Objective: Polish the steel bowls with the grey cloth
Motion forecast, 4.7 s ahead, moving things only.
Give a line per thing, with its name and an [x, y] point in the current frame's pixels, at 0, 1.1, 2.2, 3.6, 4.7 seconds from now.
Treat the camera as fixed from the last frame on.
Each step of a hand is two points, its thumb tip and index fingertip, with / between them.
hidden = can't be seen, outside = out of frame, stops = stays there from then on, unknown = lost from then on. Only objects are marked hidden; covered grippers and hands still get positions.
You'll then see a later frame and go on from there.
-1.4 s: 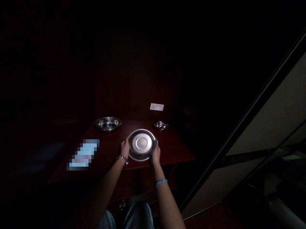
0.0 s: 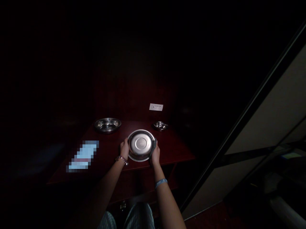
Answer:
large steel bowl: [141, 145] [141, 145] [141, 145] [141, 146] [144, 131]
grey cloth: [154, 146] [155, 146] [155, 146] [154, 147] [145, 138]
left hand: [128, 136]/[129, 142] [129, 135]/[129, 142] [128, 136]/[130, 142] [128, 137]/[129, 142] [131, 134]/[138, 138]
right hand: [156, 139]/[149, 142] [156, 139]/[149, 141] [156, 139]/[149, 142] [156, 139]/[150, 141] [144, 139]/[144, 140]

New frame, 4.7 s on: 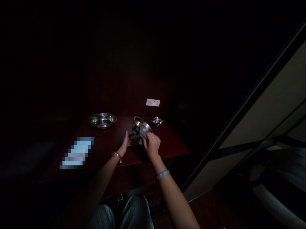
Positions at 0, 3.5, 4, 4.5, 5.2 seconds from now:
large steel bowl: [141, 127] [140, 138] [135, 134] [130, 133] [135, 135]
grey cloth: [142, 134] [136, 147] [134, 143] [153, 134] [149, 141]
left hand: [127, 130]/[134, 134] [129, 130]/[135, 132] [122, 129]/[130, 130] [116, 130]/[124, 127] [121, 129]/[129, 127]
right hand: [141, 135]/[141, 136] [132, 158]/[131, 146] [130, 155]/[127, 143] [153, 135]/[147, 132] [157, 130]/[149, 136]

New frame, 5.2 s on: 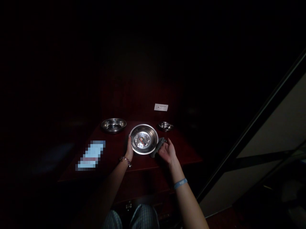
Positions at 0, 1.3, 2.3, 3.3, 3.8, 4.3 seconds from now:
right hand: [166, 135]/[158, 141] [156, 142]/[159, 143] [153, 144]/[161, 138] stops

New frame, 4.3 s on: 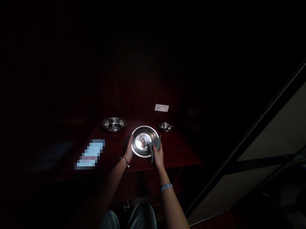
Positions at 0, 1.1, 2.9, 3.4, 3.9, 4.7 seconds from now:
large steel bowl: [144, 141] [145, 142] [146, 141] [143, 134] [144, 136] [139, 136]
grey cloth: [154, 146] [156, 147] [157, 147] [149, 144] [152, 146] [148, 145]
right hand: [153, 144]/[157, 140] [152, 146]/[151, 147] [154, 144]/[152, 144] [148, 140]/[146, 140] [149, 143]/[147, 141] [145, 143]/[143, 144]

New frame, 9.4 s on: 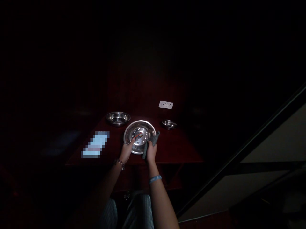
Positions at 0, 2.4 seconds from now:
right hand: [149, 140]/[146, 140] [153, 140]/[153, 141]

